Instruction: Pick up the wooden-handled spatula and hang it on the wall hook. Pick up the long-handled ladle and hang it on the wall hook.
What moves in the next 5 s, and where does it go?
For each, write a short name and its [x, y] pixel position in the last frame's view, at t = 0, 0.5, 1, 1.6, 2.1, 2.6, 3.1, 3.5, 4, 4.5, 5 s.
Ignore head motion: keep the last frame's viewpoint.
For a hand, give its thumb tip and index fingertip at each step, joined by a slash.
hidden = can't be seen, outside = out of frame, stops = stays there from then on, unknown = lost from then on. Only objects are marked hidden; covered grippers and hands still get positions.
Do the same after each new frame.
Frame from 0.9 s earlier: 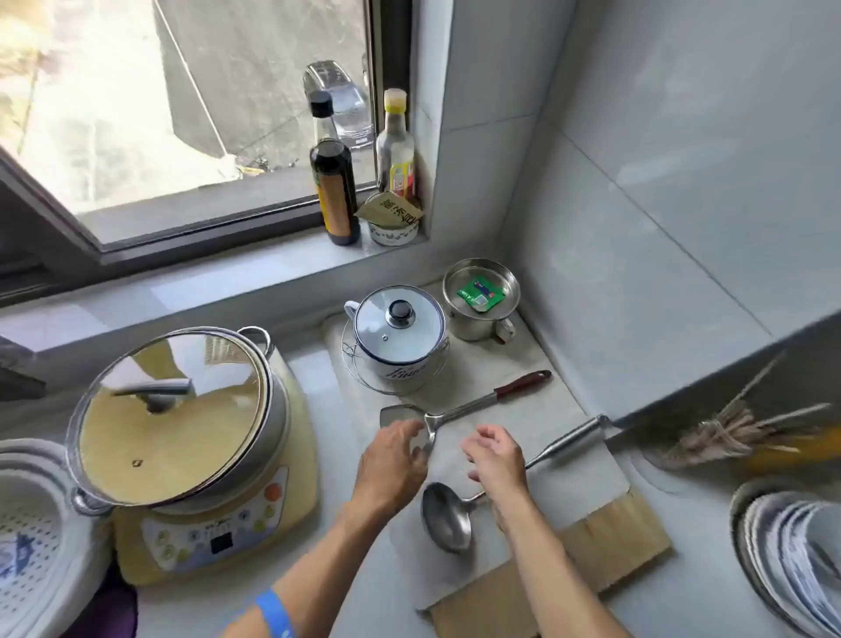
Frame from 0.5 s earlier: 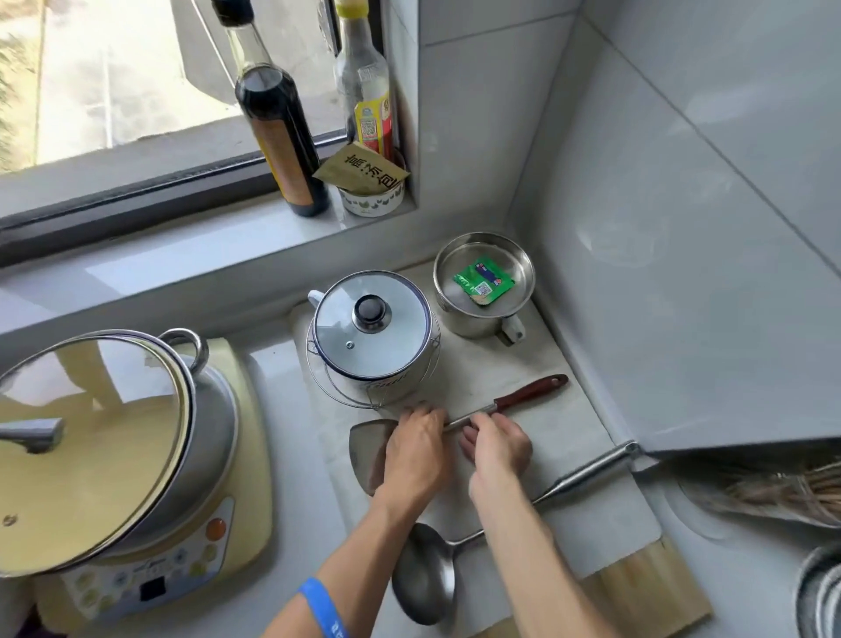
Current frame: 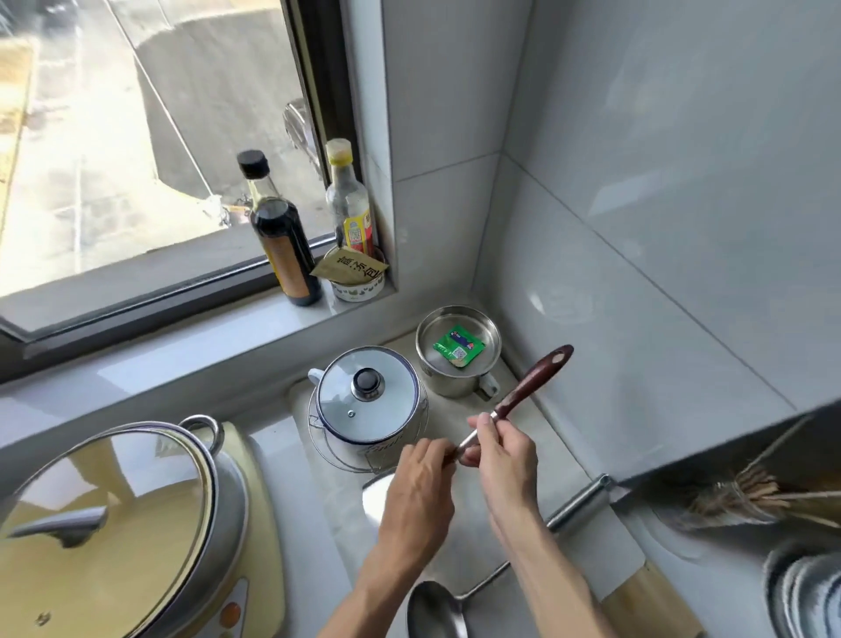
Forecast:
wooden-handled metal spatula: [468, 442] [573, 168] [606, 129] [609, 135] [634, 133] [657, 133] [664, 120] stops
long-handled steel ladle: [526, 547] [526, 547] [526, 547] [526, 547] [526, 547] [526, 547] [526, 547] [492, 553] [627, 388] [800, 247] [796, 250]
left hand: [451, 457]/[455, 452] [535, 232]/[548, 212] [584, 179]/[600, 164] [584, 192]/[605, 167] [610, 191]/[628, 171] [641, 178]/[638, 171] [525, 507]/[523, 484] [478, 566]/[473, 565] [612, 435]/[612, 424] [735, 326]/[750, 325] [722, 334]/[749, 327]
right hand: [484, 412]/[464, 422] [619, 69]/[612, 93] [652, 26]/[643, 56] [645, 33]/[638, 55] [673, 47]/[664, 60] [675, 172]/[671, 161] [576, 478]/[568, 462] [584, 555]/[575, 546] [665, 322]/[626, 349] outside/[798, 219] outside/[791, 205]

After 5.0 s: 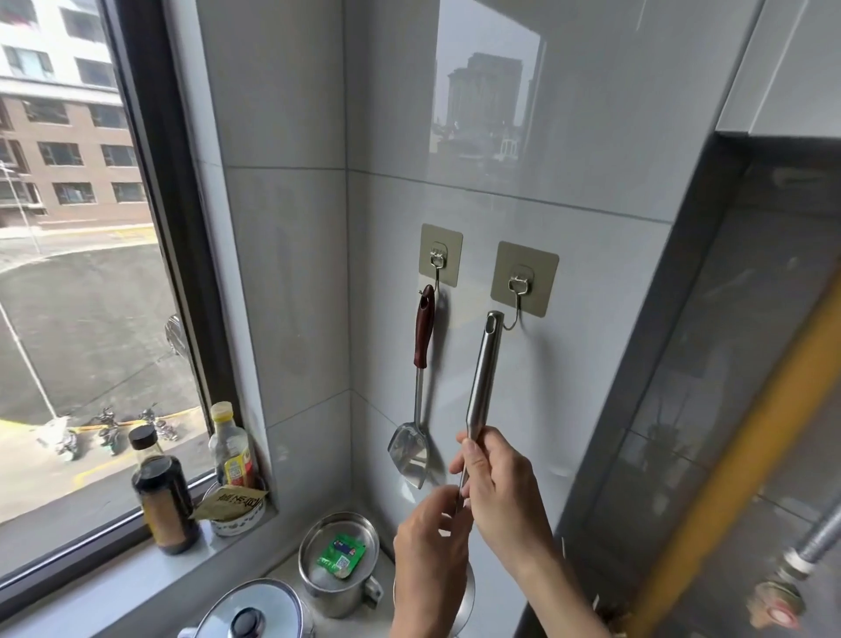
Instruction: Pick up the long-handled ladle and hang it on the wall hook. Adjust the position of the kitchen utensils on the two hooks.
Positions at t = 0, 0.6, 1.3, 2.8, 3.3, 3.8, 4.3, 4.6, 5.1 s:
long-handled steel ladle: [467, 467] [471, 467] [486, 441] [484, 426] stops
left hand: [469, 514]/[474, 509] [476, 504]/[478, 499] [480, 499]/[481, 483] [399, 513]/[402, 456] [446, 573]/[429, 501] [490, 587]/[463, 520] [487, 585]/[461, 519] [485, 585]/[461, 519] [433, 499]/[421, 463]
right hand: [467, 437]/[455, 447] [475, 440]/[462, 442] [489, 496]/[491, 482] [411, 445]/[406, 395] [471, 515]/[446, 463] [477, 505]/[456, 451] [480, 507]/[457, 451] [479, 506]/[456, 451] [408, 456]/[399, 417]

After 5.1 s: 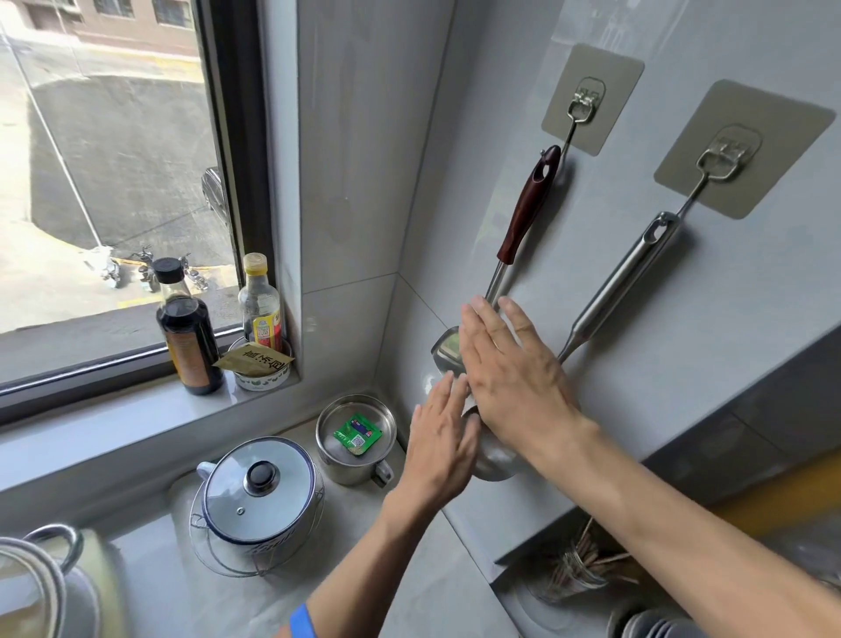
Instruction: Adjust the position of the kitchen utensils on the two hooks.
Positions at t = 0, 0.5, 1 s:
left hand: [476, 410]/[468, 370] [467, 387]/[467, 358] [467, 387]/[470, 358]
right hand: [470, 361]/[464, 314] [474, 340]/[468, 293] [475, 347]/[469, 301]

